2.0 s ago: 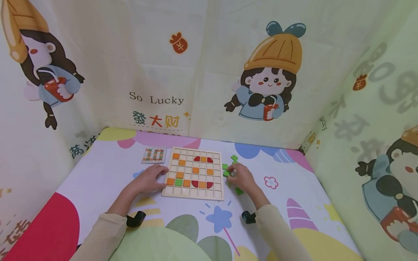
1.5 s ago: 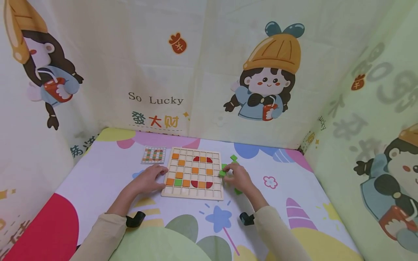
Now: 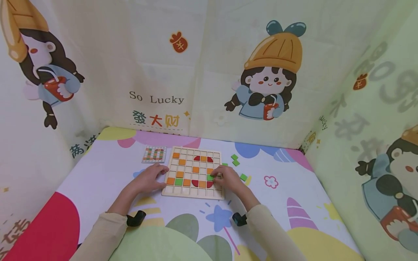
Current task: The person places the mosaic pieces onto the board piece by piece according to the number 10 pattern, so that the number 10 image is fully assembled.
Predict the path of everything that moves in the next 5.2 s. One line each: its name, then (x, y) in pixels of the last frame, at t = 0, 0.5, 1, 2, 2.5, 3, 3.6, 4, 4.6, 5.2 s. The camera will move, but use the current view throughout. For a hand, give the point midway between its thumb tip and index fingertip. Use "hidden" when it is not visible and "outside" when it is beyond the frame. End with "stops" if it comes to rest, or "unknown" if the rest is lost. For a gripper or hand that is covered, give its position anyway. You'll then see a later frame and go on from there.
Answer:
green square tile: (239, 191) (239, 191) (239, 191) (239, 190) (239, 190) (238, 187) (232, 181) (226, 178) (220, 174) (213, 172)
right hand: (210, 179) (217, 178) (228, 181) (240, 193) (240, 193) (240, 190) (234, 184) (228, 181) (222, 176) (214, 174)

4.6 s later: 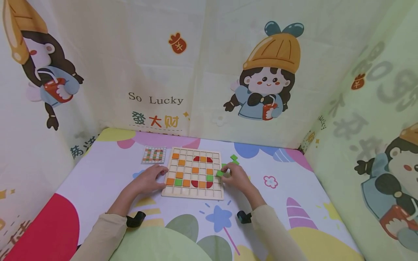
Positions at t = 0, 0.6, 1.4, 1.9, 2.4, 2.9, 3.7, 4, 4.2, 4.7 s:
green square tile: (219, 174) (213, 172) (210, 169) stops
right hand: (221, 176) (213, 175) (209, 170) (210, 167) (211, 167) (217, 167) (227, 169) stops

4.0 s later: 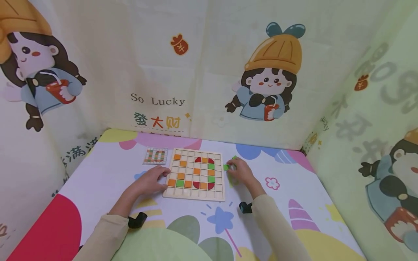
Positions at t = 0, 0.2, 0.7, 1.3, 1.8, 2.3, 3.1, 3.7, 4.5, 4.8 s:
green square tile: (226, 167) (226, 167) (226, 168) (222, 166) (212, 166) (206, 165) (197, 165) stops
right hand: (227, 169) (226, 169) (227, 171) (223, 168) (213, 168) (205, 167) (197, 166) (196, 166) (207, 167) (215, 168)

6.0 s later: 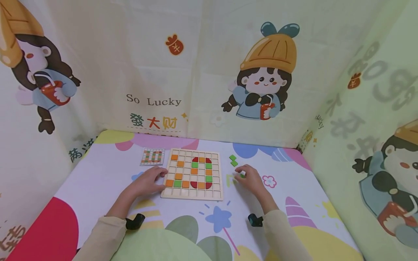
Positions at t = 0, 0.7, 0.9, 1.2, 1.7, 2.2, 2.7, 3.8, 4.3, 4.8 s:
green square tile: (242, 175) (242, 177) (242, 178) (241, 178) (233, 176) (221, 174) (207, 175) (194, 177) stops
right hand: (235, 176) (243, 180) (243, 181) (242, 181) (234, 179) (221, 177) (206, 178) (192, 179) (192, 178) (200, 175)

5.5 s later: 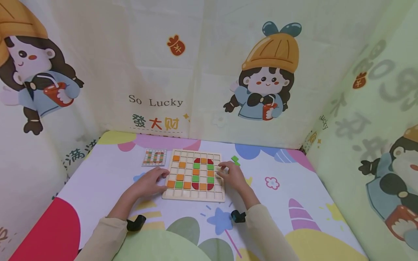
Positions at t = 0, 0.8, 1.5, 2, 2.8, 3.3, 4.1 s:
green square tile: (237, 164) (237, 164) (236, 164) (235, 165) (230, 164) (221, 163) (205, 161)
right hand: (217, 170) (230, 166) (236, 165) (236, 166) (230, 166) (220, 164) (204, 163)

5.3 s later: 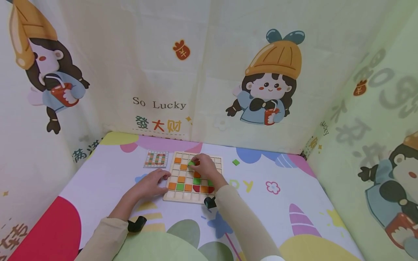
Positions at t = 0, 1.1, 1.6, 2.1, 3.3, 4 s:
right hand: (189, 165) (184, 162) (182, 162) (183, 162) (210, 158) (234, 163)

